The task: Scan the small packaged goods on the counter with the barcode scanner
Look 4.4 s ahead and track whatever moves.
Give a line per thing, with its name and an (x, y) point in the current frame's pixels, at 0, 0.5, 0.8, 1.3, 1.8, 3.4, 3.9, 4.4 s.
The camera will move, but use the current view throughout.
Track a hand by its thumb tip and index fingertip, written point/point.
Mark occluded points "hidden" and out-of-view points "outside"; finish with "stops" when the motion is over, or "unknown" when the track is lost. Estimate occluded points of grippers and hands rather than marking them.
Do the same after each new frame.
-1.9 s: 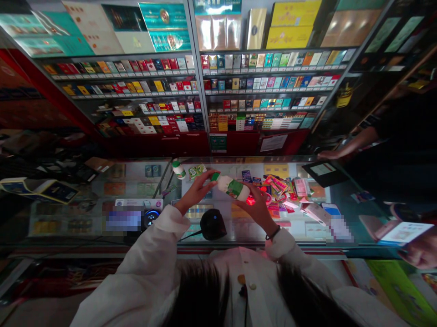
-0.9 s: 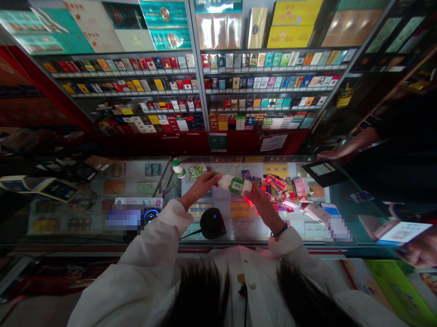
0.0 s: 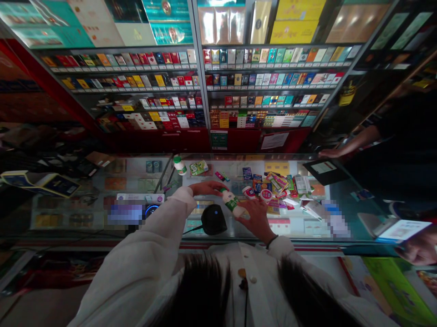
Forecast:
white drink bottle with green cap: (234, 204) (237, 202) (250, 199) (299, 198) (291, 204) (294, 207) stops
playing card box: hidden hidden hidden hidden hidden (176, 199) (196, 186) (220, 185)
left hand: (222, 197)/(229, 191) (230, 193)/(233, 190) (246, 194)/(250, 185) (226, 185)/(226, 174) (213, 187)/(210, 179) (186, 202)/(186, 195) (197, 195)/(191, 180) (220, 193)/(221, 177)
right hand: (237, 215)/(237, 205) (241, 213)/(243, 199) (245, 207)/(251, 197) (289, 199)/(299, 198) (286, 208)/(299, 203) (213, 192)/(206, 182) (216, 190)/(212, 177) (229, 187)/(227, 179)

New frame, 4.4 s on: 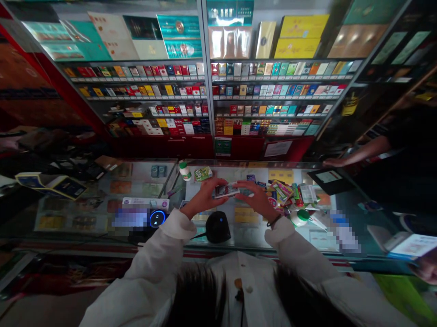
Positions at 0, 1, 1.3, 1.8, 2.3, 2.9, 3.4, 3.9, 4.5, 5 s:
playing card box: (226, 192) (243, 184) (246, 182) (246, 186) (244, 189) (245, 218) (242, 218) (241, 219) (256, 208) (303, 192)
left hand: (227, 200)/(227, 184) (236, 181)/(236, 181) (238, 187)/(236, 177) (244, 194)/(239, 175) (245, 201)/(242, 179) (223, 199)/(221, 188) (220, 201)/(218, 189) (220, 201)/(218, 189) (221, 199)/(220, 189) (226, 197)/(225, 186)
right hand: (235, 194)/(233, 186) (250, 194)/(252, 175) (255, 189)/(254, 177) (250, 198)/(250, 181) (245, 203)/(246, 181) (249, 225)/(246, 209) (247, 225)/(242, 210) (246, 226)/(240, 211) (257, 215)/(256, 200) (299, 194)/(308, 189)

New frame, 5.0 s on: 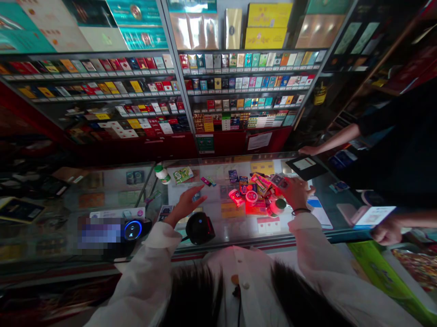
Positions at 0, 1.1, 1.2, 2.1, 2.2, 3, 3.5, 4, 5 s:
white drink bottle with green cap: (162, 174) (162, 174) (162, 174) (157, 174) (157, 174) (169, 172) (209, 177) (226, 184) (218, 209)
left hand: (205, 197)/(204, 187) (189, 197)/(185, 186) (183, 196)/(177, 185) (158, 179)/(155, 166) (158, 177)/(156, 166) (163, 174)/(163, 163) (191, 182)/(193, 168) (211, 190)/(211, 177) (206, 204)/(212, 194)
right hand: (277, 185)/(284, 179) (234, 184)/(239, 168) (221, 187)/(223, 169) (172, 188)/(167, 174) (172, 187)/(166, 173) (179, 185)/(179, 169) (217, 183)/(220, 171) (239, 190)/(235, 177) (223, 217)/(223, 204)

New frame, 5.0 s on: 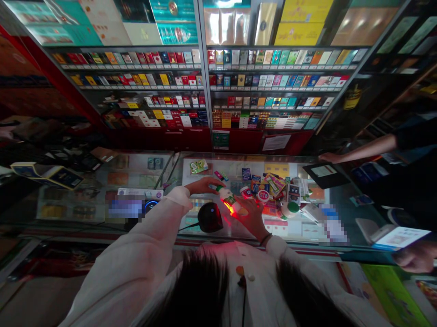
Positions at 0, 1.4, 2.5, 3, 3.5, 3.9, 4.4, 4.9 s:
white drink bottle with green cap: (230, 202) (242, 177) (242, 175) (243, 177) (245, 174) stops
green and white candy pack: hidden (197, 164) (199, 167) (209, 175) (232, 182) (234, 185) (236, 193) (251, 201)
left hand: (219, 195)/(225, 187) (209, 177)/(209, 166) (197, 174)/(193, 165) (207, 176)/(205, 167) (228, 189)/(236, 176) (230, 191)/(239, 178) (229, 194)/(237, 183) (217, 184)/(219, 175)
right hand: (234, 210)/(235, 198) (239, 181)/(243, 173) (240, 190)/(244, 173) (237, 187)/(240, 171) (234, 191)/(230, 180) (238, 196)/(234, 183) (237, 200)/(234, 189) (251, 204)/(255, 194)

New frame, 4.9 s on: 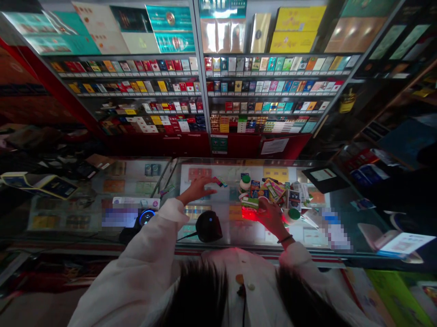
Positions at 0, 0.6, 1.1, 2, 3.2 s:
playing card box: hidden hidden (175, 205) (223, 184) (224, 186)
left hand: (216, 192)/(217, 182) (192, 202)/(192, 192) (181, 206)/(180, 204) (220, 187)/(215, 178) (220, 190)/(221, 183)
right hand: (251, 212)/(254, 201) (253, 214)/(257, 206) (253, 209)/(257, 201) (229, 196)/(233, 182) (238, 192)/(237, 189)

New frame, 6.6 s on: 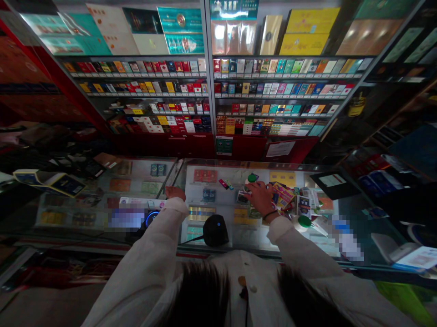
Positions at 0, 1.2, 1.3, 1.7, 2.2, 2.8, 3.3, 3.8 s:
slim green gum pack: hidden (236, 197) (236, 200) (236, 215) (234, 216) (234, 216) (234, 215) (240, 213)
left hand: (185, 192)/(183, 191) (229, 199)/(229, 196) (229, 201)/(230, 195) (231, 212)/(239, 203) (229, 212)/(237, 205) (229, 212)/(237, 206) (230, 209)/(236, 205) (238, 206)/(235, 209)
right hand: (246, 192)/(245, 186) (242, 199)/(238, 194) (243, 202)/(239, 198) (243, 219)/(240, 216) (240, 223)/(237, 220) (239, 223)/(235, 219) (240, 221)/(237, 218) (239, 215)/(240, 209)

